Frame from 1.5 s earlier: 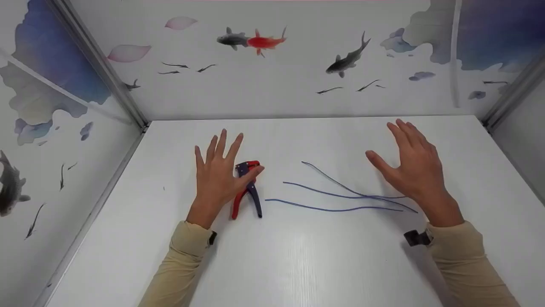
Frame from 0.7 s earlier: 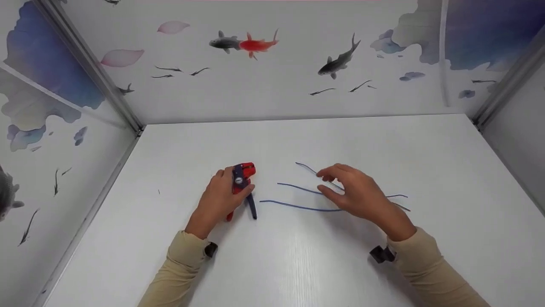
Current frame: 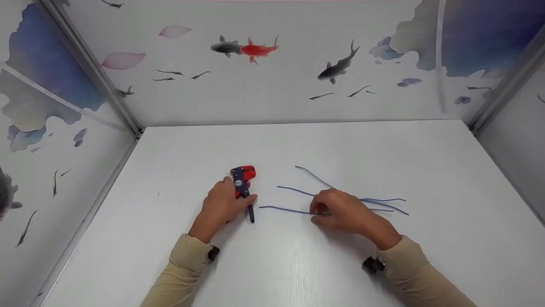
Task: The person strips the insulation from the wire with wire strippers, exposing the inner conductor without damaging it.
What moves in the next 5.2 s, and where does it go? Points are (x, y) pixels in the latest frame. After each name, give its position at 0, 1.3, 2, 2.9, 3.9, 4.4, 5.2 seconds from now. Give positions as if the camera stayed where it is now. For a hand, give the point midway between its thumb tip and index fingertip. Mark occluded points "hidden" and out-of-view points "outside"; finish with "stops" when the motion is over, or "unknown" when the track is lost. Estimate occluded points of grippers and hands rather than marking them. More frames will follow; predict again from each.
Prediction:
red and navy wire stripper: (242, 187) (244, 188) (250, 177) (252, 173) (257, 182) stops
blue wire: (327, 214) (326, 202) (329, 192) (341, 169) (351, 161) (352, 162) (347, 166)
left hand: (248, 190) (247, 192) (258, 177) (262, 170) (265, 179) stops
right hand: (316, 217) (319, 204) (319, 194) (334, 171) (341, 165) (339, 167) (335, 170)

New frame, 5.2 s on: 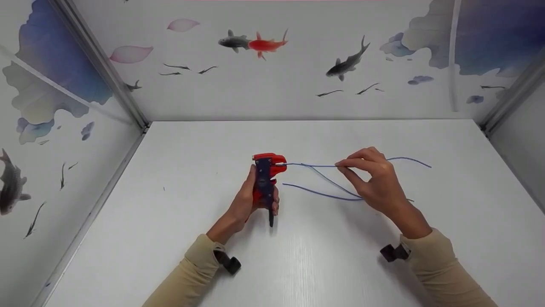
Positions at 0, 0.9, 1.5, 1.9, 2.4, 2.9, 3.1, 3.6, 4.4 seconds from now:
blue wire: (355, 165) (350, 169) (349, 170) (349, 170) (345, 174) (347, 173) stops
left hand: (273, 176) (270, 182) (270, 183) (269, 184) (262, 182) (265, 184) stops

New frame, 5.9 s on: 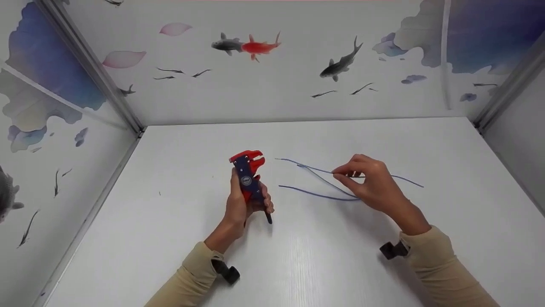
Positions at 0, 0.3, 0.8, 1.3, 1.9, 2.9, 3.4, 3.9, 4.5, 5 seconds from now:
blue wire: (350, 176) (343, 192) (339, 206) (340, 210) stops
blue wire: (341, 199) (341, 199) (341, 199) (341, 199) (342, 199) (343, 190) (345, 182) (347, 183) (345, 176) (343, 170)
left hand: (256, 182) (256, 181) (257, 181) (258, 181) (260, 183) (265, 185) stops
right hand: (338, 179) (332, 195) (329, 209) (327, 211) (334, 199) (341, 193) (338, 186) (339, 188) (341, 180) (341, 174)

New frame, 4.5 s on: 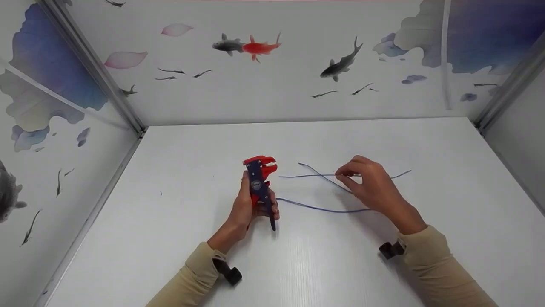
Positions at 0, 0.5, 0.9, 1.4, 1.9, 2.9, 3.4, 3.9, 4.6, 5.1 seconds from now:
blue wire: (346, 176) (343, 169) (343, 166) (342, 164) (340, 166) stops
right hand: (341, 180) (341, 173) (343, 171) (344, 169) (343, 170) stops

